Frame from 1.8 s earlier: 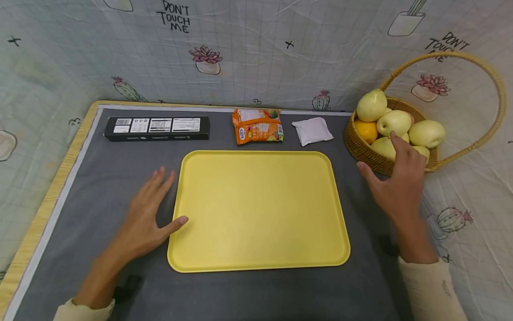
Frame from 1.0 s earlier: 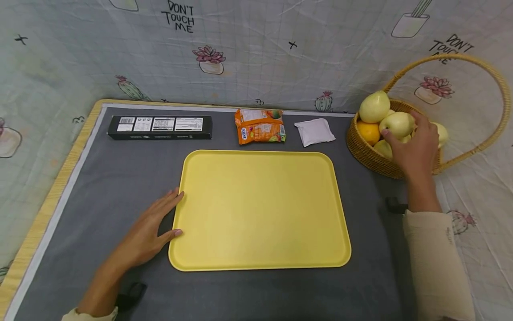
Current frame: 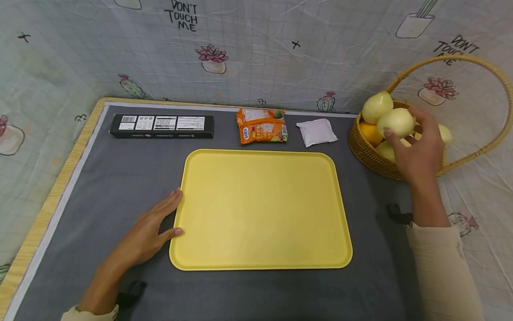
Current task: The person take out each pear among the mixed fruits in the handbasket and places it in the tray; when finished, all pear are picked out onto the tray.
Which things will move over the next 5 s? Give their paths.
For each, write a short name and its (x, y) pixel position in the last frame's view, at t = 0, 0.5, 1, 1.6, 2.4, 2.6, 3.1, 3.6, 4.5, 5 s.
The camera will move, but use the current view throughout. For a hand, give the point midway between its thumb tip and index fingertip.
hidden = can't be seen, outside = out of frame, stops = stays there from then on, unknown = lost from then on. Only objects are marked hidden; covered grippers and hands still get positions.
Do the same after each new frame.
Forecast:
pale yellow-green pear: (396, 123) (360, 139) (329, 161) (321, 167) (301, 171) stops
pale yellow-green pear: (377, 107) (377, 107) (377, 107) (377, 107) (377, 107) (377, 107) (377, 107) (377, 108) (379, 109) (371, 123)
right hand: (398, 118) (360, 137) (327, 159) (319, 164) (340, 146) (360, 129) (383, 107) (378, 100) (380, 103) (373, 120)

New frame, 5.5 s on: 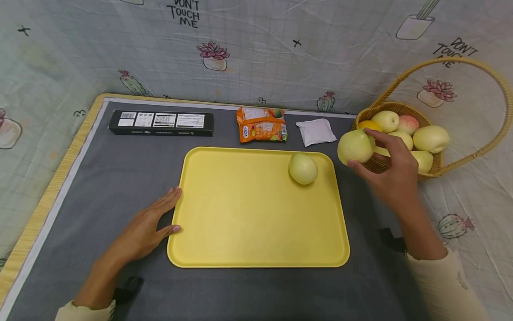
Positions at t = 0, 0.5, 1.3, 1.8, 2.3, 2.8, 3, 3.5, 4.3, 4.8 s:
pale yellow-green pear: (356, 148) (337, 178) (321, 206) (323, 210) stops
pale yellow-green pear: (389, 152) (389, 152) (389, 152) (389, 152) (389, 152) (389, 152) (389, 152) (391, 150) (394, 141) (366, 134)
right hand: (357, 147) (338, 179) (322, 210) (326, 211) (369, 170) (395, 145) (393, 142) (387, 142) (397, 129) (367, 124)

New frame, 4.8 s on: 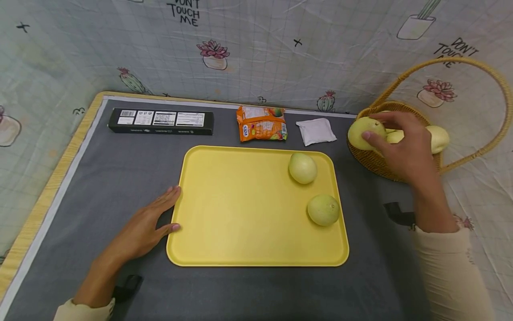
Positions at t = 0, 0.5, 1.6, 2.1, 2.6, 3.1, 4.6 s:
pale yellow-green pear: (366, 134) (314, 143) (275, 165) stops
right hand: (367, 124) (311, 136) (268, 164) (265, 167) (267, 165) (288, 141) (428, 117)

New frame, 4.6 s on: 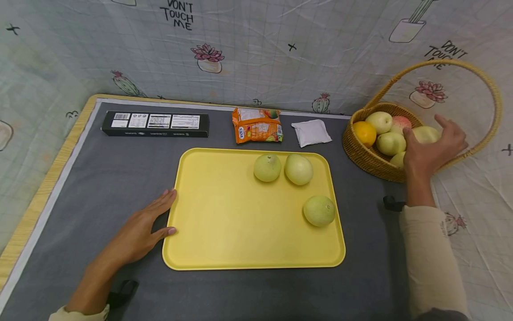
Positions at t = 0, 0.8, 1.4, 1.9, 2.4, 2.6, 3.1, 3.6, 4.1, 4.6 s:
pale yellow-green pear: (424, 136) (423, 137) (424, 133) (416, 124) (389, 129) (377, 137) (330, 164) (290, 188) (275, 197) (273, 201)
right hand: (420, 117) (424, 128) (424, 126) (414, 120) (388, 125) (374, 135) (329, 166) (287, 189) (275, 199) (274, 203)

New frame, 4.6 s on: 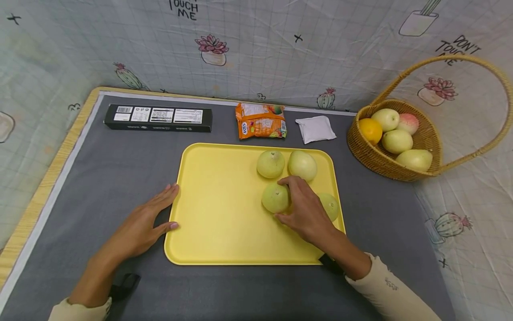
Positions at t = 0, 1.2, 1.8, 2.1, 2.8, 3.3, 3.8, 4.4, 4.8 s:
pale yellow-green pear: (414, 160) (414, 160) (414, 160) (414, 160) (416, 160) (418, 158) (406, 142) (354, 143) (310, 153)
right hand: (276, 200) (397, 146) (418, 143) (414, 145) (408, 159) (411, 152) (401, 133) (346, 138) (301, 154)

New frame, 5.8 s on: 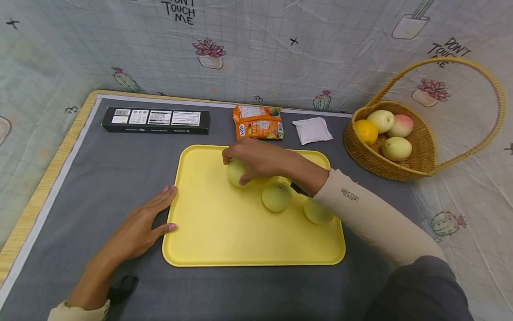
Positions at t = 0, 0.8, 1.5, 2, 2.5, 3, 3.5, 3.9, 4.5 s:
pale yellow-green pear: (397, 149) (397, 149) (397, 149) (397, 149) (397, 149) (397, 149) (400, 148) (397, 146) (394, 132)
right hand: (233, 175) (224, 171) (260, 148) (322, 130) (374, 123) (396, 131) (393, 141) (392, 141) (387, 126)

